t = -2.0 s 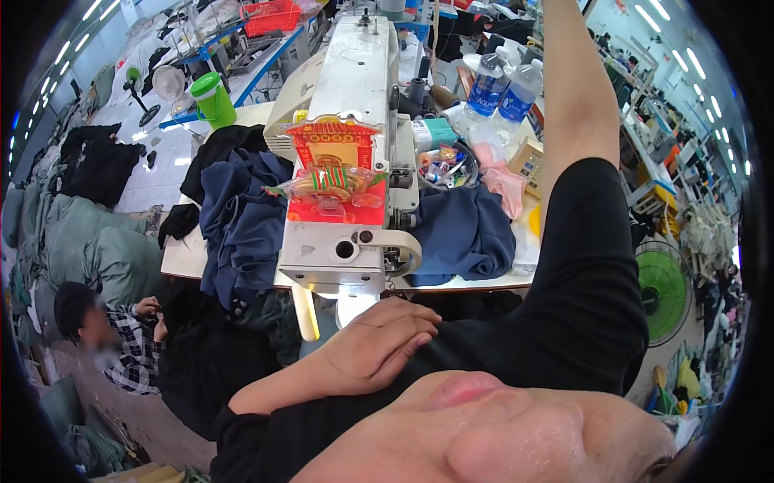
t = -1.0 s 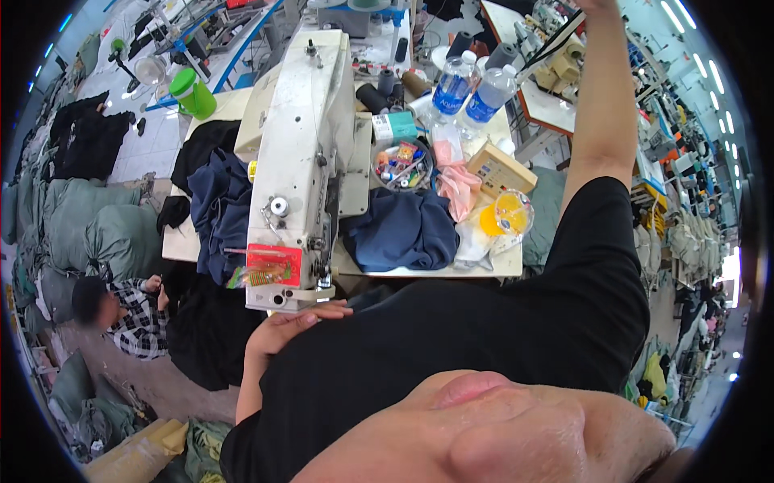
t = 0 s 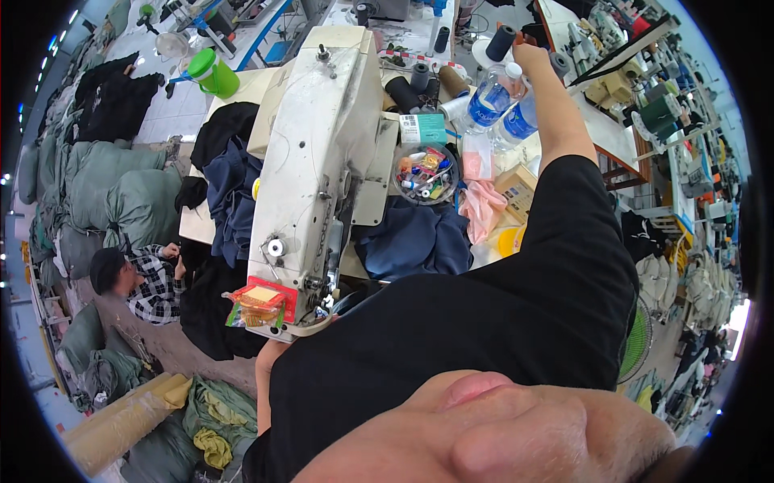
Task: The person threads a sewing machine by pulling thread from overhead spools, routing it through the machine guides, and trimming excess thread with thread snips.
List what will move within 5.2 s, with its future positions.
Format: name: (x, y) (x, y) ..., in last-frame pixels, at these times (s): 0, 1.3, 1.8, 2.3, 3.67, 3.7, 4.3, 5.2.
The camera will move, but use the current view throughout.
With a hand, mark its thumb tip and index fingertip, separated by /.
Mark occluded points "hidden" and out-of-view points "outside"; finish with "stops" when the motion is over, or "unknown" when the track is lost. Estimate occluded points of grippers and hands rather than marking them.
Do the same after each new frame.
dark sewing thread: hidden (333, 330) (326, 373) (312, 374) (354, 320) (357, 316) (343, 286) (350, 329)
left hand: (298, 328)/(305, 323) (352, 339)/(356, 340) (357, 371)/(359, 375) (344, 376)/(346, 376) (337, 311)/(340, 323) (340, 313)/(340, 326) (347, 309)/(341, 306) (342, 320)/(349, 322)
right hand: (518, 59)/(518, 57) (363, 330)/(383, 322) (334, 331)/(327, 321) (327, 327)/(314, 319) (372, 320)/(369, 322) (374, 318)/(372, 320) (345, 306)/(344, 309) (361, 337)/(370, 346)

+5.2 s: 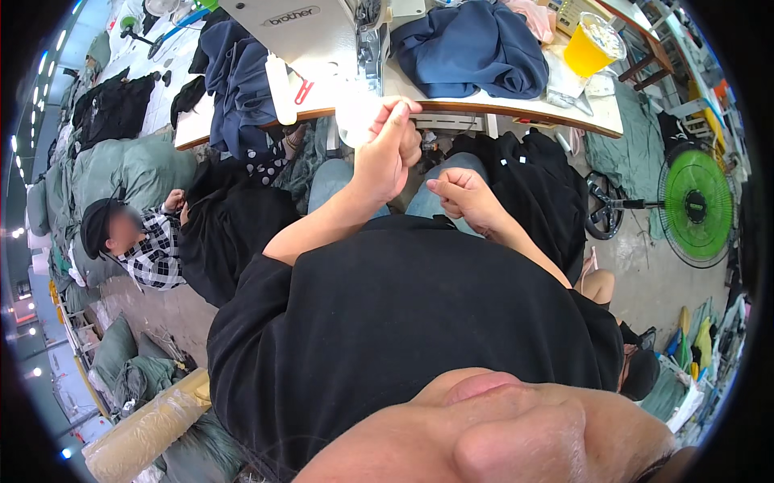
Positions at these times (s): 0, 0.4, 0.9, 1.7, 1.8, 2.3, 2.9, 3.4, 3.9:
red thread snips: (302, 91) (302, 91) (302, 91) (302, 91) (302, 91) (302, 91) (304, 81) (283, 170) hidden
dark sewing thread: (414, 145) (366, 169) (364, 159) hidden hidden hidden hidden hidden (364, 140)
left hand: (400, 106)/(413, 108) (411, 128)/(423, 132) (425, 130)/(442, 121) (416, 100)/(433, 85) (391, 91)/(412, 76) (379, 199)/(390, 207) (310, 90)/(304, 88) (304, 183)/(298, 153) (356, 154)/(367, 156)
right hand: (432, 178)/(449, 193) (419, 85)/(409, 87) (399, 49)/(387, 56) (458, 196)/(455, 202) (451, 204)/(450, 208) (410, 152)/(386, 140) (404, 173)/(392, 170) (396, 136)/(390, 129) (385, 142)/(382, 132)

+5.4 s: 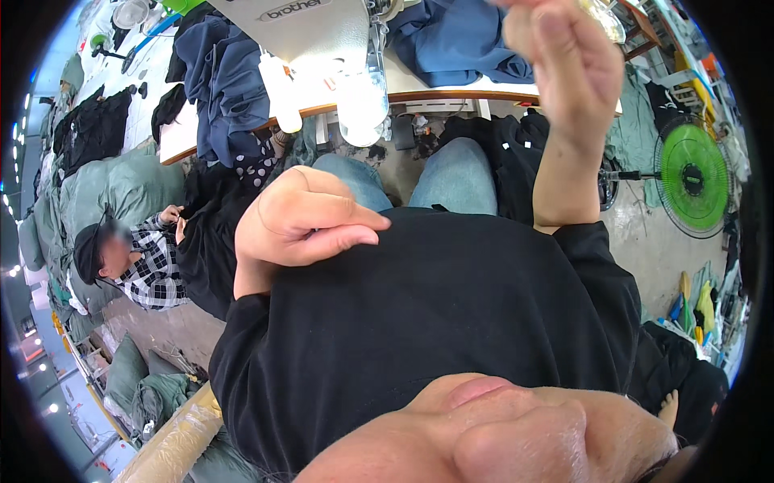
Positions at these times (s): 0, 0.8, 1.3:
left hand: (371, 227)/(371, 224) (430, 98)/(423, 48) (429, 98)/(434, 71)
right hand: (549, 15)/outside (501, 82)/(456, 59) (502, 81)/(464, 79)

